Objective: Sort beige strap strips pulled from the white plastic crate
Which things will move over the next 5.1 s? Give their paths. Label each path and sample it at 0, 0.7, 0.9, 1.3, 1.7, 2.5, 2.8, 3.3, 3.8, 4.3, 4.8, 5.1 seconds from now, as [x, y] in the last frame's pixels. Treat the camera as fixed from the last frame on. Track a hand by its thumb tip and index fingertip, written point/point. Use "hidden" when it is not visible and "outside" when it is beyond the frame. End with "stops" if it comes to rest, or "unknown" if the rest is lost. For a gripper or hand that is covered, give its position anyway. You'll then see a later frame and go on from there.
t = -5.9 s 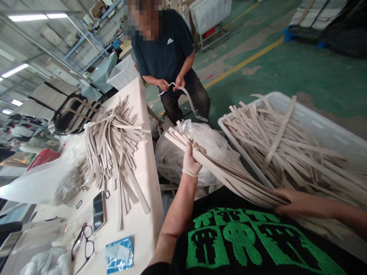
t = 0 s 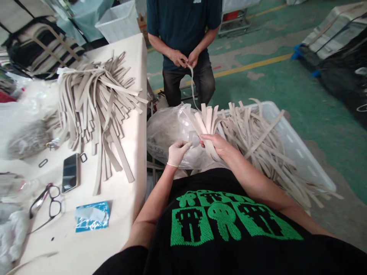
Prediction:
bundle of beige straps: hidden [209, 140] [218, 145] [226, 153] [211, 142] [241, 166] [241, 169] [241, 166] [237, 165] [233, 166] [224, 154] [225, 155]
clear plastic sleeve: [193, 141] [192, 140] [190, 141] [194, 145] [198, 146] [193, 139] [193, 140] [195, 139] [195, 139] [197, 140] [190, 131] [177, 126]
left hand: [191, 142]/[190, 146] [196, 144]/[193, 147] [187, 138]/[184, 142] [195, 143]/[192, 143] [205, 154]/[200, 146] [192, 131]/[191, 138] [192, 132]/[194, 137] [195, 136]/[193, 138] [193, 133]/[192, 137] [198, 137]/[197, 140] [200, 138]/[200, 142] [194, 135]/[192, 137]

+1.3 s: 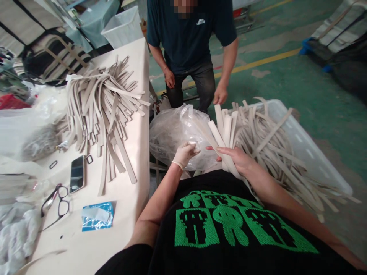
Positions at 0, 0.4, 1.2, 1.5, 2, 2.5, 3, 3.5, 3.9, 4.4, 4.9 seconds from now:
bundle of beige straps: [228, 154] [213, 144] [243, 167] [244, 170] [244, 168] [240, 166] [236, 167] [226, 156] [227, 156] [222, 150] [222, 159]
clear plastic sleeve: [196, 146] [199, 147] [194, 140] [195, 142] [196, 140] [196, 140] [198, 141] [191, 132] [178, 128] [187, 131] [195, 145]
left hand: [197, 144]/[193, 145] [206, 155]/[202, 148] [193, 133]/[193, 139] [193, 133]/[195, 138] [196, 137]/[195, 139] [194, 134]/[194, 138] [200, 138]/[199, 141] [202, 139]/[201, 143] [195, 136]/[193, 138] [202, 141]/[200, 143] [189, 131]/[193, 132]
right hand: [215, 150]/[211, 148] [203, 145]/[202, 142] [228, 167]/[231, 173] [227, 172]/[229, 176] [229, 169]/[229, 174] [228, 168]/[228, 175] [221, 167]/[222, 173] [213, 158]/[214, 164] [215, 159]/[216, 164] [212, 153]/[212, 158] [215, 162]/[215, 168]

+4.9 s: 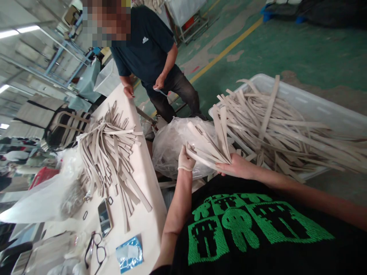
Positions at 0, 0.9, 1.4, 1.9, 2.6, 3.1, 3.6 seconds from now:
bundle of beige straps: [222, 157] [215, 146] [218, 146] [215, 148] [215, 146] [213, 140] [275, 133]
clear plastic sleeve: [194, 153] [170, 131] [180, 129] [179, 131] [186, 138] [195, 135] [225, 121]
left hand: [183, 142]/[187, 141] [191, 136]/[193, 135] [192, 139]/[195, 139] [182, 135]/[185, 135] [192, 141]/[195, 140] [200, 135]/[202, 139] [205, 102]/[208, 103]
right hand: [215, 164]/[218, 169] [206, 152]/[206, 156] [207, 151]/[206, 154] [207, 153]/[209, 158] [206, 152]/[205, 155] [207, 151]/[209, 154] [262, 145]/[257, 147]

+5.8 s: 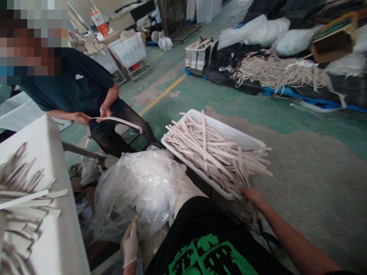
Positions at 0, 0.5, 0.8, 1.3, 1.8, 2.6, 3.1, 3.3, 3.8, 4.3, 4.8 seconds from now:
bundle of beige straps: hidden [237, 173] [245, 184] [190, 195] [188, 196] [199, 190] [199, 189] [192, 190] [173, 191] [182, 183] [169, 185]
clear plastic sleeve: hidden hidden hidden hidden hidden hidden [149, 192] [136, 201] [148, 197] [153, 201] [155, 196]
left hand: [135, 223]/[137, 221] [135, 223]/[137, 219] [130, 222]/[132, 217] [166, 201]/[171, 194] [164, 195]/[169, 204] [157, 183]/[154, 179] [150, 198]/[150, 194] [137, 205]/[140, 198] [151, 222]/[155, 207] [154, 207]/[156, 198] [159, 196]/[160, 190]

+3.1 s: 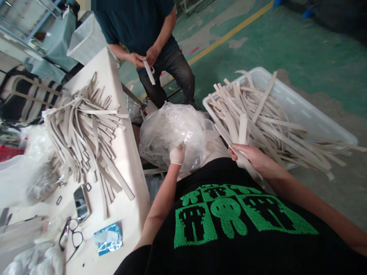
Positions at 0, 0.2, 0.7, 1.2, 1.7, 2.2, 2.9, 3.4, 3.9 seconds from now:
bundle of beige straps: [241, 153] [232, 151] [215, 145] [228, 140] [214, 138] [217, 138] [213, 137] [217, 136] [216, 131]
clear plastic sleeve: [183, 142] [176, 142] [192, 140] [193, 146] [197, 142] [196, 136] [193, 135] hidden hidden
left hand: [183, 146]/[183, 144] [176, 145]/[179, 142] [191, 158]/[196, 150] [193, 150]/[195, 145] [201, 143]/[202, 140] [203, 137]/[200, 135] [197, 131]/[196, 136] [181, 123]/[179, 123] [206, 147]/[206, 148]
right hand: [229, 145]/[231, 153] [220, 144]/[217, 149] [201, 137]/[199, 140] [216, 135]/[211, 135] [204, 143]/[202, 140] [206, 142]/[207, 140] [199, 142]/[200, 139] [204, 138]/[206, 137] [203, 129]/[206, 128]

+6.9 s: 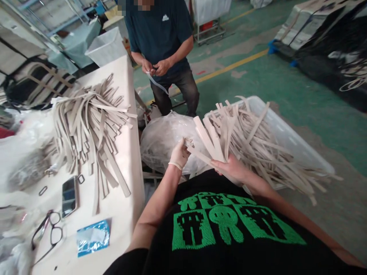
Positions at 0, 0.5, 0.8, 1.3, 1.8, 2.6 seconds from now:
bundle of beige straps: [221, 157] [220, 156] [218, 152] [229, 159] [232, 153] [245, 153]
clear plastic sleeve: [188, 144] [190, 145] [192, 143] [181, 133] [203, 129] [226, 138]
left hand: [184, 135]/[187, 139] [190, 141]/[193, 143] [198, 143]/[199, 146] [201, 144]/[203, 145] [219, 145]/[219, 147] [233, 141]/[232, 146]
right hand: [210, 163]/[214, 166] [209, 160]/[214, 165] [207, 157]/[210, 161] [213, 158]/[214, 164] [219, 154]/[219, 160] [230, 153]/[229, 156]

